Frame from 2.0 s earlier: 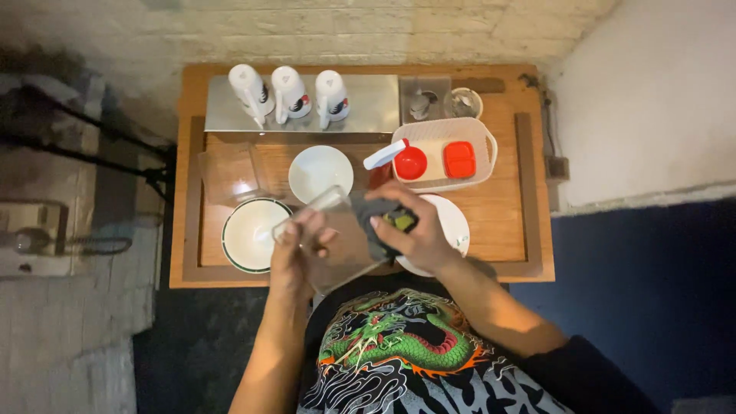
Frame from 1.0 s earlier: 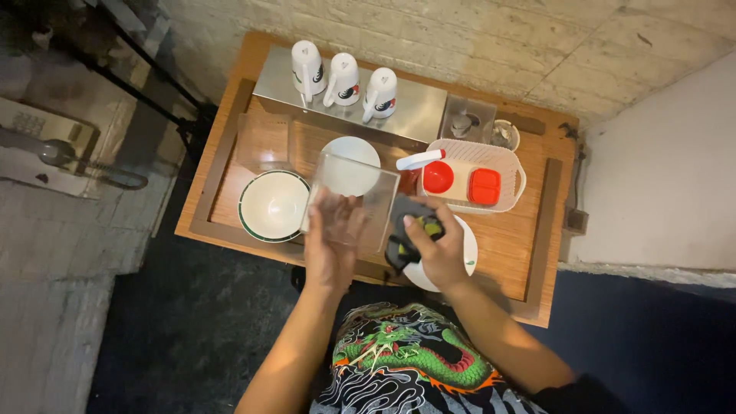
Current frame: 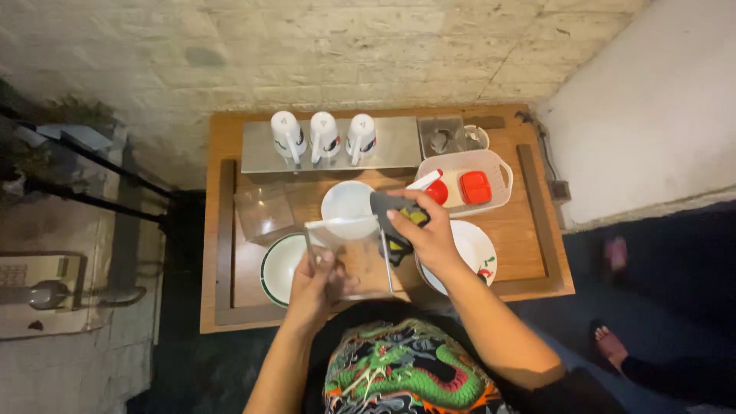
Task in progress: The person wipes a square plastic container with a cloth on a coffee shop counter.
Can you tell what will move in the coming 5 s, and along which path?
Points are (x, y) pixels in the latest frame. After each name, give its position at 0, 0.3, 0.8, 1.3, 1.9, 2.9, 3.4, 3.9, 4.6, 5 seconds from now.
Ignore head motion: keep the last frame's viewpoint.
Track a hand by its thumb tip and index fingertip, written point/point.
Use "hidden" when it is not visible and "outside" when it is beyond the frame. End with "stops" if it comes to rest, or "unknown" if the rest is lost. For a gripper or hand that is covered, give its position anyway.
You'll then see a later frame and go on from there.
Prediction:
clear square plastic container lid: (348, 258) (339, 244) (343, 221) (412, 228) (464, 210) (449, 248) (476, 251) (529, 259) (515, 258) (509, 269)
dark gray and yellow cloth: (398, 223) (396, 248) (395, 255) (466, 236) (519, 241) (505, 270) (477, 272) (511, 273) (549, 282) (556, 270)
left hand: (330, 255)/(336, 257) (319, 243)/(323, 248) (324, 235)/(328, 231) (410, 242)/(405, 239) (475, 228)/(471, 238) (439, 247)/(421, 220) (453, 237)/(452, 209) (553, 305)/(535, 229) (513, 242)/(523, 218) (502, 269)/(510, 241)
right hand: (391, 216)/(389, 198) (387, 241)/(388, 224) (390, 244)/(396, 227) (467, 225)/(471, 216) (516, 229)/(521, 214) (505, 252)/(481, 234) (471, 281)/(469, 255) (507, 288)/(503, 261) (552, 299)/(542, 273) (554, 282)/(545, 264)

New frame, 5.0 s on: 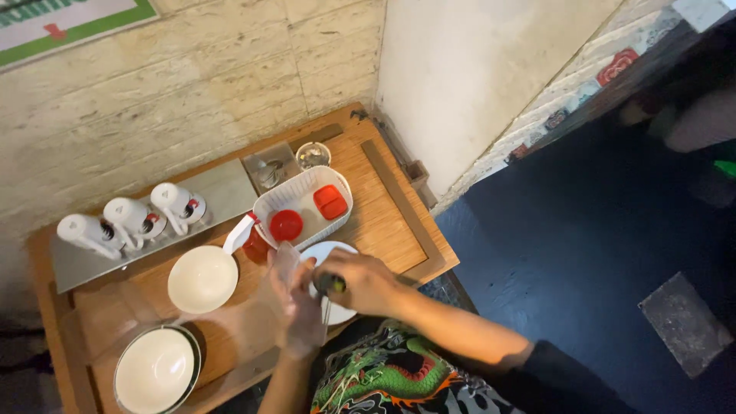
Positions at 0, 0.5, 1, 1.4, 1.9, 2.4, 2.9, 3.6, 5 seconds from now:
clear square plastic container lid: (298, 297) (286, 351) outside outside outside outside outside outside outside
dark gray and yellow cloth: (328, 282) (299, 329) outside outside outside outside outside outside outside
left hand: (276, 306)/(301, 264) (309, 362)/(236, 334) outside outside outside outside outside/(734, 376) outside outside/(723, 345)
right hand: (328, 295)/(316, 281) (299, 345)/(278, 323) outside outside outside outside outside outside outside

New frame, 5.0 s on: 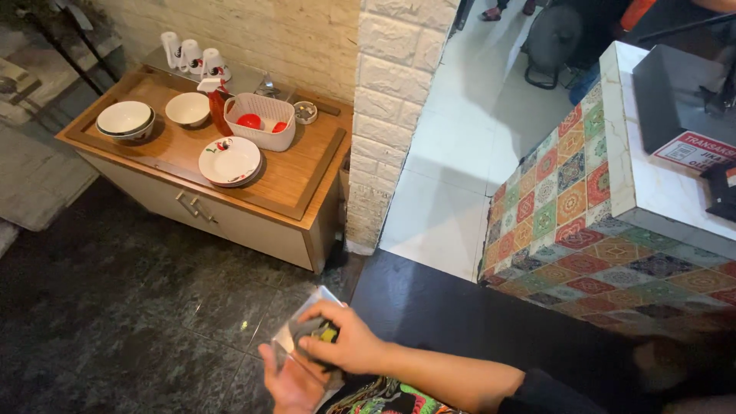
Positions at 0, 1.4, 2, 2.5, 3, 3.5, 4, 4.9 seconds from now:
clear square plastic container lid: (311, 334) (154, 269) (97, 119) (84, 93) (52, 73) (61, 83) (51, 85) (43, 87)
dark gray and yellow cloth: (316, 337) (124, 222) (103, 98) (174, 100) (151, 98) (183, 113) (169, 106) (177, 113)
left hand: (267, 343)/(304, 317) (138, 252)/(154, 258) (75, 104)/(102, 112) (73, 75)/(92, 85) (42, 55)/(63, 68) (58, 63)/(79, 77) (45, 67)/(70, 82) (35, 68)/(58, 83)
right hand: (304, 344)/(303, 325) (110, 231)/(106, 217) (92, 95)/(98, 91) (166, 102)/(178, 96) (148, 104)/(156, 91) (185, 106)/(198, 106) (163, 108)/(170, 102) (167, 126)/(167, 114)

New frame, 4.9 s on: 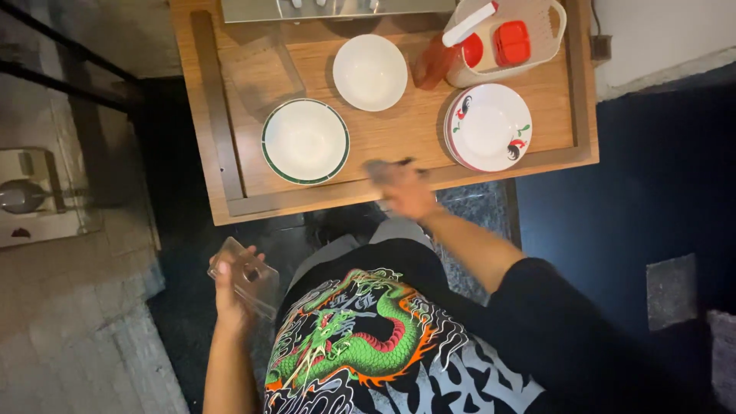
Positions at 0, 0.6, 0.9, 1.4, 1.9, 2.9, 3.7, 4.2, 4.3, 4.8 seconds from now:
clear square plastic container lid: (245, 277) (258, 277) (260, 282) (241, 302) (233, 313) (304, 285) (465, 216) (403, 256) (398, 258) (381, 228)
dark gray and yellow cloth: (385, 175) (420, 196) (374, 197) (309, 195) (334, 174) (375, 155) (474, 192) (468, 259) (462, 246) (396, 189)
left hand: (222, 266)/(228, 247) (232, 265)/(244, 242) (236, 272)/(246, 248) (209, 299)/(221, 274) (198, 309)/(217, 284) (258, 278)/(278, 254) (454, 204)/(437, 176) (362, 285)/(358, 234) (358, 289)/(356, 236) (338, 241)/(330, 183)
right hand: (389, 203)/(375, 186) (417, 221)/(407, 201) (376, 217)/(369, 191) (324, 213)/(299, 198) (339, 183)/(334, 158) (373, 164)/(377, 137) (462, 198)/(453, 176) (478, 278)/(458, 273) (470, 268)/(451, 260) (385, 200)/(371, 181)

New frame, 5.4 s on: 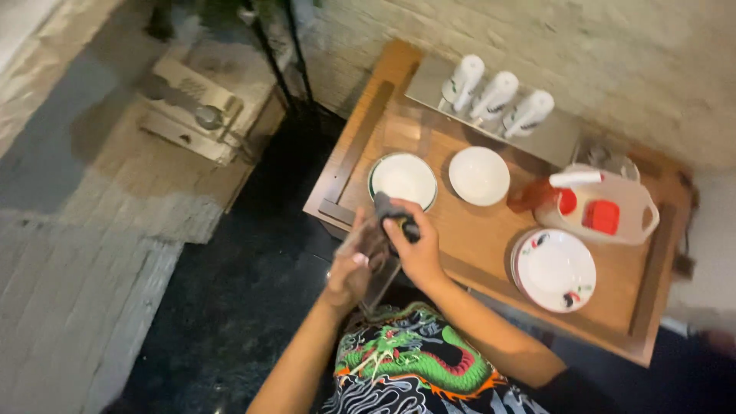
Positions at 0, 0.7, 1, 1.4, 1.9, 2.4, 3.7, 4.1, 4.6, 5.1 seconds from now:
clear square plastic container lid: (373, 259) (383, 235) (418, 256) (478, 272) (563, 316) (543, 330) (422, 331) (408, 332) (345, 344) (260, 301)
dark gray and yellow cloth: (396, 220) (435, 245) (473, 250) (542, 279) (639, 323) (614, 320) (466, 304) (435, 298) (383, 278) (314, 283)
left hand: (362, 259)/(369, 212) (341, 212)/(359, 200) (392, 229)/(409, 235) (467, 253)/(464, 260) (566, 321)/(556, 315) (555, 331)/(549, 324) (388, 333)/(397, 329) (376, 328)/(386, 333) (304, 380)/(309, 355) (216, 321)/(248, 305)
right hand: (386, 226)/(391, 206) (426, 244)/(433, 226) (464, 247)/(473, 228) (531, 277)/(542, 258) (619, 336)/(635, 312) (595, 338)/(607, 312) (467, 325)/(466, 295) (437, 320)/(432, 293) (382, 289)/(377, 263) (314, 302)/(308, 274)

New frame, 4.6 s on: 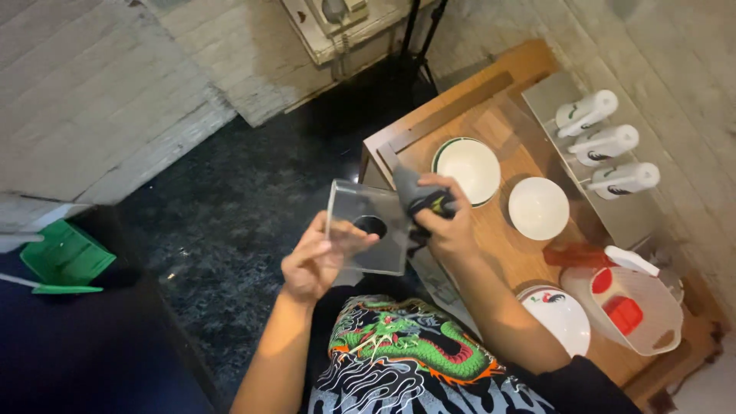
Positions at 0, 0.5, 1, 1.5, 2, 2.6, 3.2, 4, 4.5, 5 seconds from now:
clear square plastic container lid: (368, 228) (305, 165) (302, 117) (329, 138) (313, 132) (300, 153) (317, 166) (460, 304) (491, 362) (507, 356)
dark gray and yellow cloth: (423, 204) (362, 172) (333, 155) (315, 113) (349, 104) (336, 125) (371, 171) (482, 335) (532, 404) (535, 351)
left hand: (319, 234)/(332, 219) (263, 157)/(293, 164) (248, 111)/(283, 118) (282, 129)/(319, 132) (275, 133)/(313, 144) (237, 141)/(273, 158) (260, 158)/(302, 167) (450, 301)/(460, 252) (473, 346)/(490, 313) (503, 351)/(503, 299)
right hand: (417, 212)/(425, 188) (353, 188)/(362, 161) (339, 178)/(332, 145) (325, 150)/(305, 108) (349, 130)/(337, 94) (326, 143)/(328, 111) (361, 183)/(367, 157) (465, 340)/(470, 313) outside/(514, 401) (520, 355)/(526, 331)

